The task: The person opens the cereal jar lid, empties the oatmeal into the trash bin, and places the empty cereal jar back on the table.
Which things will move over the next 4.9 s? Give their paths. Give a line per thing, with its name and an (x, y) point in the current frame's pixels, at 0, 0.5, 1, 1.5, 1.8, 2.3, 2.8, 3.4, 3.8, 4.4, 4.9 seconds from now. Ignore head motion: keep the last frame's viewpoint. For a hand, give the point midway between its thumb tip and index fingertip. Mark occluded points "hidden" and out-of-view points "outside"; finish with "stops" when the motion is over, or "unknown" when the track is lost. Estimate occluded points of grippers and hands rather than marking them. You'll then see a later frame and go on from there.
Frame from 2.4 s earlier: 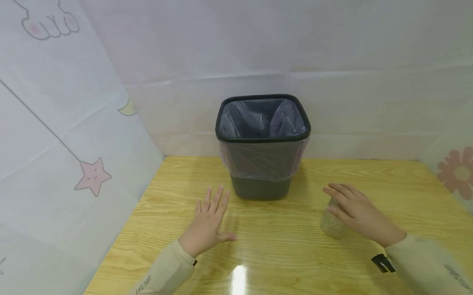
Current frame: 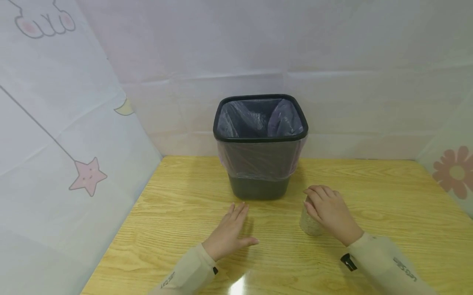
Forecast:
clear oatmeal jar: (313, 218) (309, 218) (309, 218) (306, 219) (302, 218) (301, 218) (298, 219) (295, 219) stops
right hand: (309, 197) (306, 198) (306, 198) (302, 197) (298, 197) (298, 197) (293, 197) (289, 198) (287, 199) stops

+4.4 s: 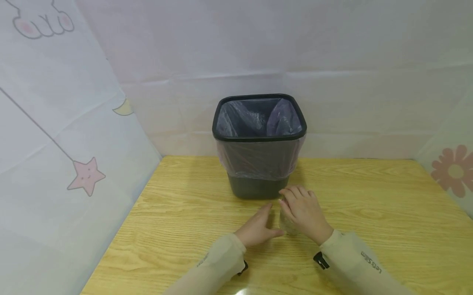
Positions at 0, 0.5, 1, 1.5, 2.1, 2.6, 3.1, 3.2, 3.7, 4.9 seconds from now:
clear oatmeal jar: (290, 217) (290, 218) (286, 218) (282, 218) (280, 218) stops
left hand: (283, 217) (286, 216) (288, 215) (289, 215) (289, 214) (291, 214) (286, 211) (286, 211) (291, 214) (290, 212)
right hand: (285, 197) (285, 197) (280, 197) (275, 199) stops

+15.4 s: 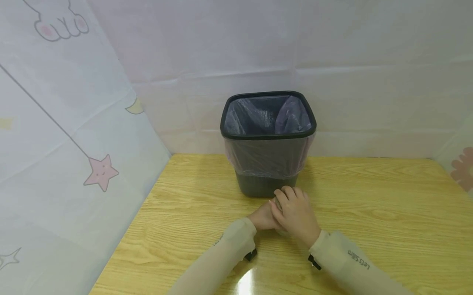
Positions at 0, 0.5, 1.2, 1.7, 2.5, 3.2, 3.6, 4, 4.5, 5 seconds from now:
left hand: (299, 214) (303, 217) (301, 214) (300, 216) (303, 214) (299, 213) (302, 216) (303, 214) (300, 215) (306, 221)

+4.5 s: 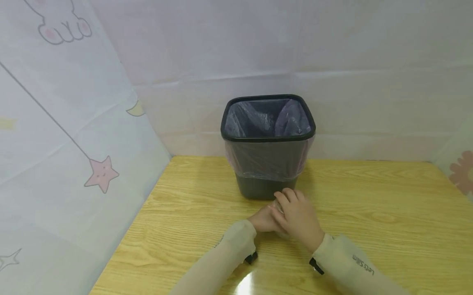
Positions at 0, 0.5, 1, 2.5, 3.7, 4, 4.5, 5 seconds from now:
clear jar lid: (284, 205) (284, 205) (284, 206) (284, 205) (283, 206) (286, 203) (294, 199) (304, 197)
right hand: (278, 201) (277, 205) (276, 206) (276, 203) (279, 209) (280, 204) (290, 197) (299, 195)

